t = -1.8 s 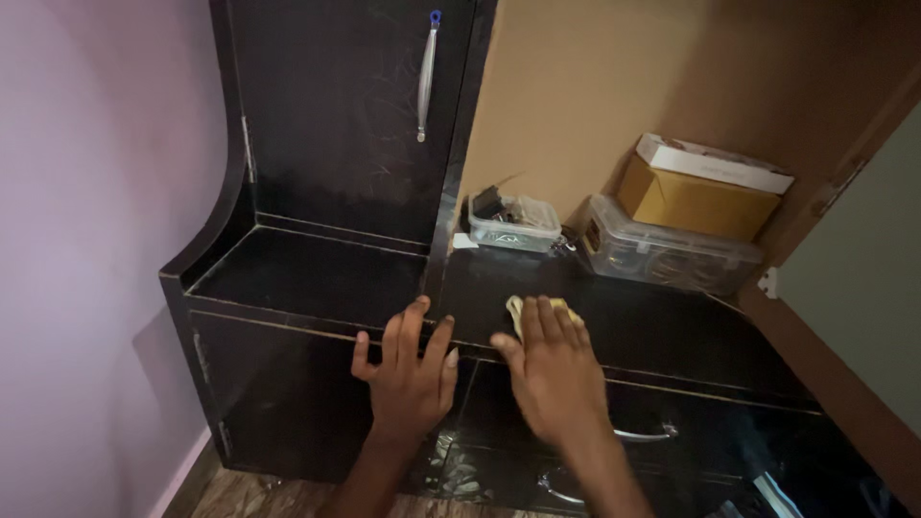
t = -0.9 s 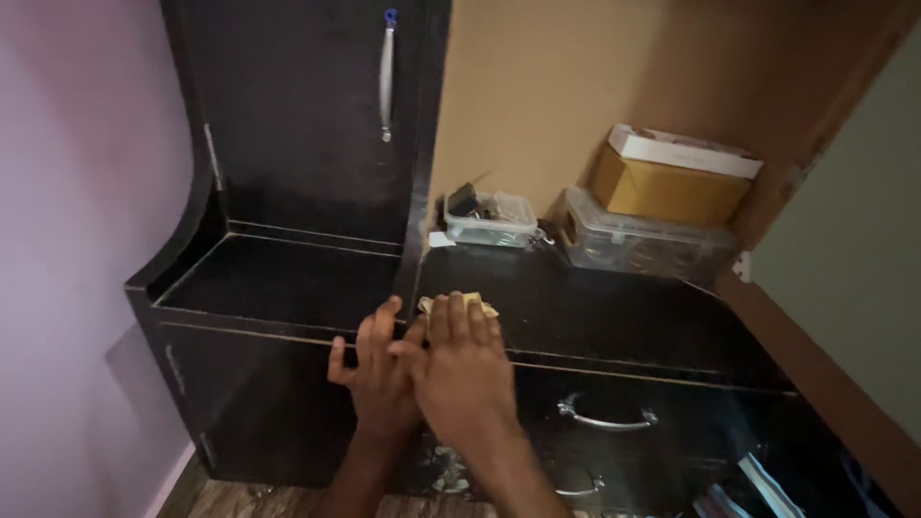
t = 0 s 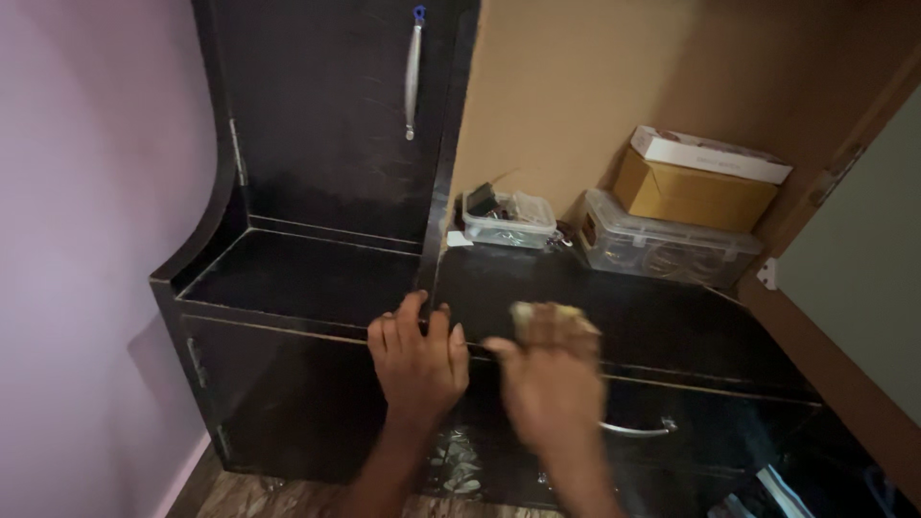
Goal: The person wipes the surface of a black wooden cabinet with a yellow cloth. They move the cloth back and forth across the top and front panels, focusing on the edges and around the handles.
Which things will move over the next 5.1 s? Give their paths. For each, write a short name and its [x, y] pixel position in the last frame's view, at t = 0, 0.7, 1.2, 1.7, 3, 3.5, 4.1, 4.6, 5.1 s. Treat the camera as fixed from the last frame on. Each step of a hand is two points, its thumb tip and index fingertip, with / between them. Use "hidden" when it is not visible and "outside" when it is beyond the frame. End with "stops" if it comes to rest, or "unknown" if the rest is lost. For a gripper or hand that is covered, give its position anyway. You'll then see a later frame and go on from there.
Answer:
yellow cleaning cloth: [553, 317] [554, 320] [616, 321] [497, 319] [512, 331] [680, 354] [491, 325] [695, 352] [499, 327]
right hand: [495, 342]/[538, 313] [522, 344]/[546, 306] [571, 340]/[609, 319] [456, 356]/[491, 310] [498, 368]/[506, 317] [648, 368]/[667, 343] [462, 363]/[474, 316] [672, 369]/[683, 342] [450, 373]/[480, 324]

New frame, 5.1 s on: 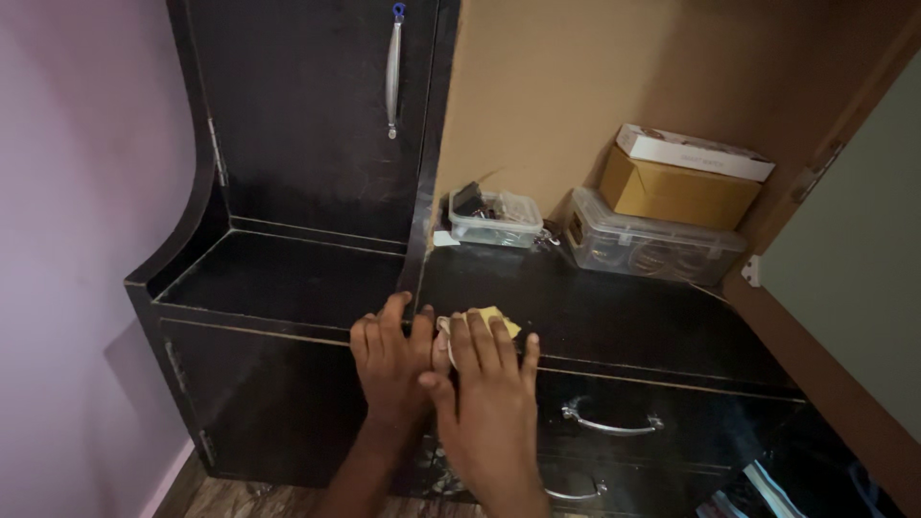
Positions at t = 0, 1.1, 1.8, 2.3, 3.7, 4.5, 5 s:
yellow cleaning cloth: [481, 324] [477, 323] [646, 347] [505, 328] [578, 312] [518, 346] [489, 420]
right hand: [431, 371]/[462, 321] [430, 368]/[461, 317] [597, 363]/[636, 333] [480, 361]/[503, 313] [531, 327]/[556, 313] [465, 416]/[510, 355] [450, 468]/[477, 422]

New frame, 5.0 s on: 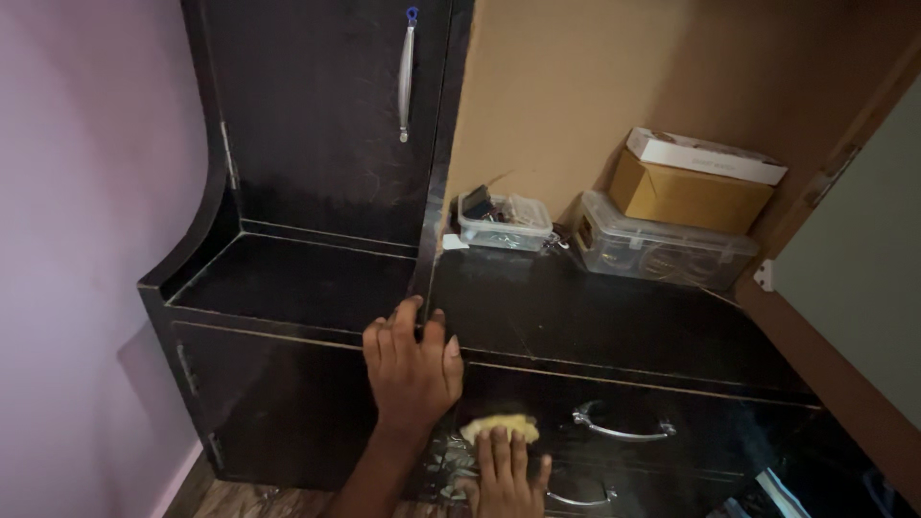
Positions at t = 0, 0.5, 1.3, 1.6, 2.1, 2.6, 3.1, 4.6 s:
yellow cleaning cloth: [499, 427] [507, 416] [505, 410] [503, 412] [494, 411] [506, 368] [562, 372] [480, 356]
right hand: [460, 476]/[487, 429] [460, 463]/[494, 418] [455, 454]/[493, 410] [455, 455]/[490, 411] [455, 458]/[483, 416] [506, 386]/[511, 367] [565, 383]/[579, 367] [475, 384]/[475, 365]

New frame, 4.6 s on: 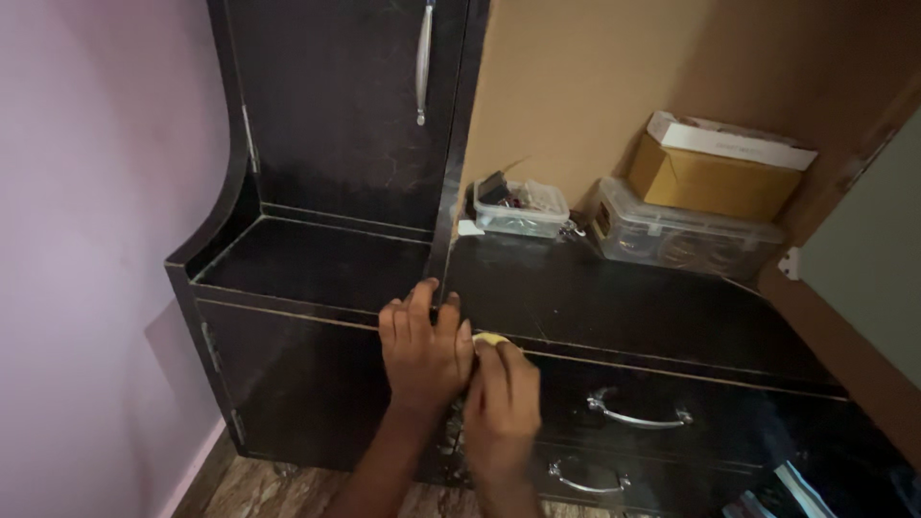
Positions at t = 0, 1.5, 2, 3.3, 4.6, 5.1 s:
yellow cleaning cloth: [491, 341] [486, 309] [682, 341] [530, 326] [529, 443] [587, 437]
right hand: [485, 369]/[486, 350] [477, 374]/[480, 305] [644, 391]/[678, 333] [539, 389]/[536, 318] [532, 445]/[534, 436] [597, 445]/[607, 435]

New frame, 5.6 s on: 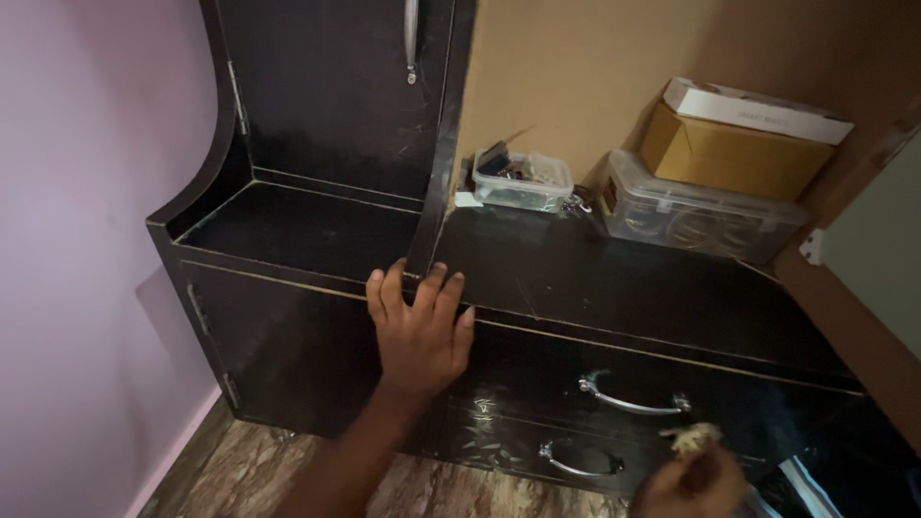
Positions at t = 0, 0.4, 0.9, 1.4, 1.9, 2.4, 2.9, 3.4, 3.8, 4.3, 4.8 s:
yellow cleaning cloth: [694, 440] [558, 410] [498, 418] [560, 425] [513, 427] [505, 435] [516, 422] [524, 418] [522, 412] [518, 411] [525, 411]
right hand: [688, 451]/[709, 448] [565, 430]/[568, 416] [515, 439]/[514, 425] [564, 440]/[563, 446] [520, 448]/[529, 442] [516, 456]/[515, 441] [526, 443]/[529, 432] [531, 442]/[536, 434] [527, 443]/[532, 430] [520, 443]/[527, 435] [524, 457]/[530, 423]

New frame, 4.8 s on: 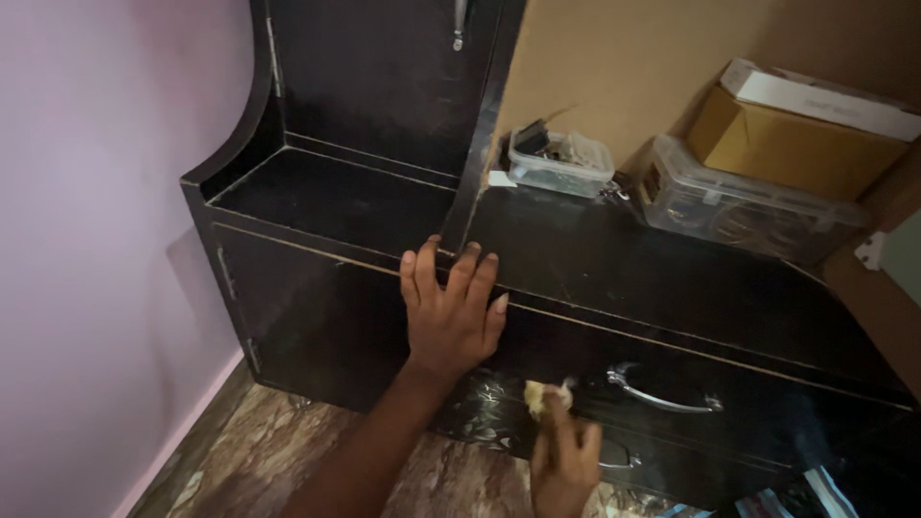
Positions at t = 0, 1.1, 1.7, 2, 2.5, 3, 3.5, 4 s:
yellow cleaning cloth: [545, 399] [509, 441] [537, 423] [511, 440] [512, 440] [503, 437] [563, 409] [494, 438]
right hand: [541, 444]/[550, 411] [520, 453]/[516, 437] [532, 442]/[536, 427] [515, 448]/[518, 430] [519, 453]/[518, 435] [510, 455]/[508, 434] [557, 425]/[558, 408] [504, 450]/[499, 434]

